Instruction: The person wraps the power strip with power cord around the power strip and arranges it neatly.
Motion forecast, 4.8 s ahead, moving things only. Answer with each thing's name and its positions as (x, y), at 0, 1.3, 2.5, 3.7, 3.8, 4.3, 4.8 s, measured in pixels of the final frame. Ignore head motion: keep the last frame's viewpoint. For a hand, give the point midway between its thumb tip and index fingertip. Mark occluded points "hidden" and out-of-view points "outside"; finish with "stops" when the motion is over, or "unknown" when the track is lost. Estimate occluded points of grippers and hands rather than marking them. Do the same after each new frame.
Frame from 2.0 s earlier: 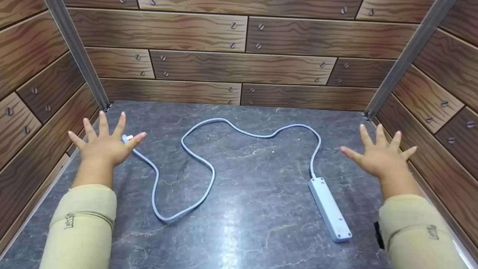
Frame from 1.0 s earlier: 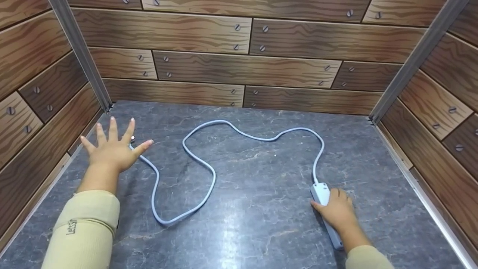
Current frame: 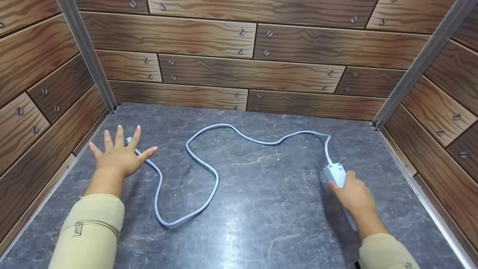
light blue power strip with cord: (344, 194) (288, 164) (264, 175) (264, 172) (263, 173) (262, 172) (270, 154)
left hand: (158, 141) (232, 155) (261, 173) (236, 154) (234, 151) (231, 146) (239, 166)
right hand: (342, 184) (289, 167) (267, 176) (278, 180) (276, 181) (276, 182) (281, 170)

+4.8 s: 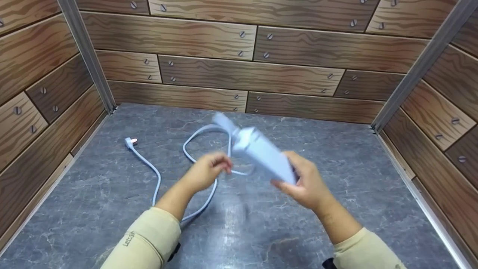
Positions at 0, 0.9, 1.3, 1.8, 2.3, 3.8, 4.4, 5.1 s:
light blue power strip with cord: (269, 157) (265, 150) (264, 145) (270, 160) (273, 176) (260, 171) (269, 135) (318, 125)
left hand: (238, 168) (266, 175) (271, 187) (261, 197) (257, 186) (241, 153) (249, 166) (250, 181)
right hand: (280, 173) (274, 165) (276, 159) (286, 167) (291, 176) (271, 178) (280, 148) (328, 141)

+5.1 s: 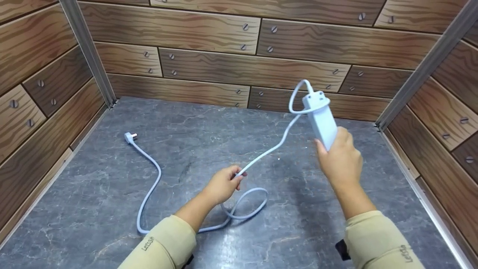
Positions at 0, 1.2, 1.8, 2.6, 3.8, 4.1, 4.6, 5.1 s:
light blue power strip with cord: (323, 123) (328, 151) (304, 168) (293, 185) (292, 160) (290, 154) (289, 142) (295, 143)
left hand: (251, 179) (252, 176) (254, 160) (232, 141) (235, 169) (238, 171) (241, 183) (243, 187)
right hand: (332, 139) (345, 163) (320, 167) (307, 182) (301, 168) (299, 164) (301, 151) (308, 148)

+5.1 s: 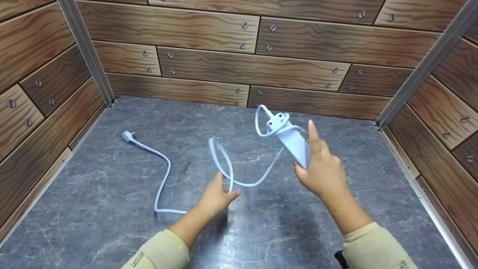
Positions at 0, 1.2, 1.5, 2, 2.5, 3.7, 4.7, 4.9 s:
light blue power strip with cord: (294, 143) (307, 134) (304, 131) (309, 126) (318, 124) (370, 115) (410, 129) (411, 128)
left hand: (242, 186) (247, 200) (248, 196) (249, 176) (241, 172) (202, 198) (154, 175) (154, 176)
right hand: (307, 147) (315, 144) (314, 139) (319, 135) (326, 135) (375, 127) (412, 142) (413, 143)

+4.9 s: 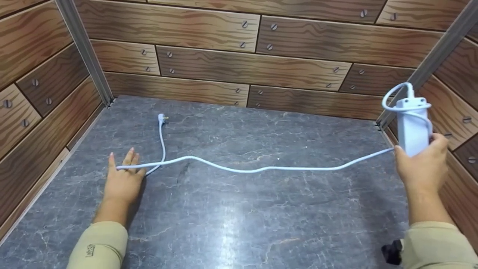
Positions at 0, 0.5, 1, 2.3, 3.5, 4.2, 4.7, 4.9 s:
light blue power strip with cord: (413, 130) (370, 135) (328, 137) (295, 149) (330, 134) (333, 139) (342, 133) (339, 139)
left hand: (153, 177) (175, 191) (173, 200) (223, 201) (209, 172) (185, 163) (201, 183) (200, 186)
right hand: (415, 145) (378, 146) (339, 146) (308, 157) (338, 143) (341, 144) (349, 141) (347, 148)

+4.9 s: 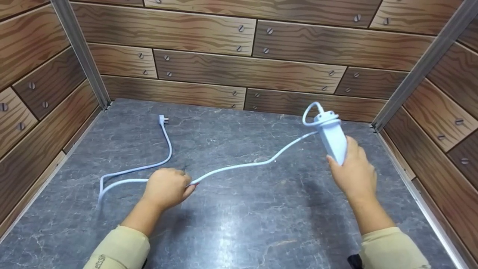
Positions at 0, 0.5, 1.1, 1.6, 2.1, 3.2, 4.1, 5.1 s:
light blue power strip with cord: (334, 140) (322, 153) (299, 174) (288, 187) (278, 202) (288, 164) (297, 136) (316, 150)
left hand: (197, 188) (208, 190) (209, 166) (201, 137) (192, 125) (209, 163) (226, 186) (185, 145)
right hand: (342, 149) (336, 163) (317, 178) (303, 182) (292, 194) (288, 174) (306, 147) (330, 160)

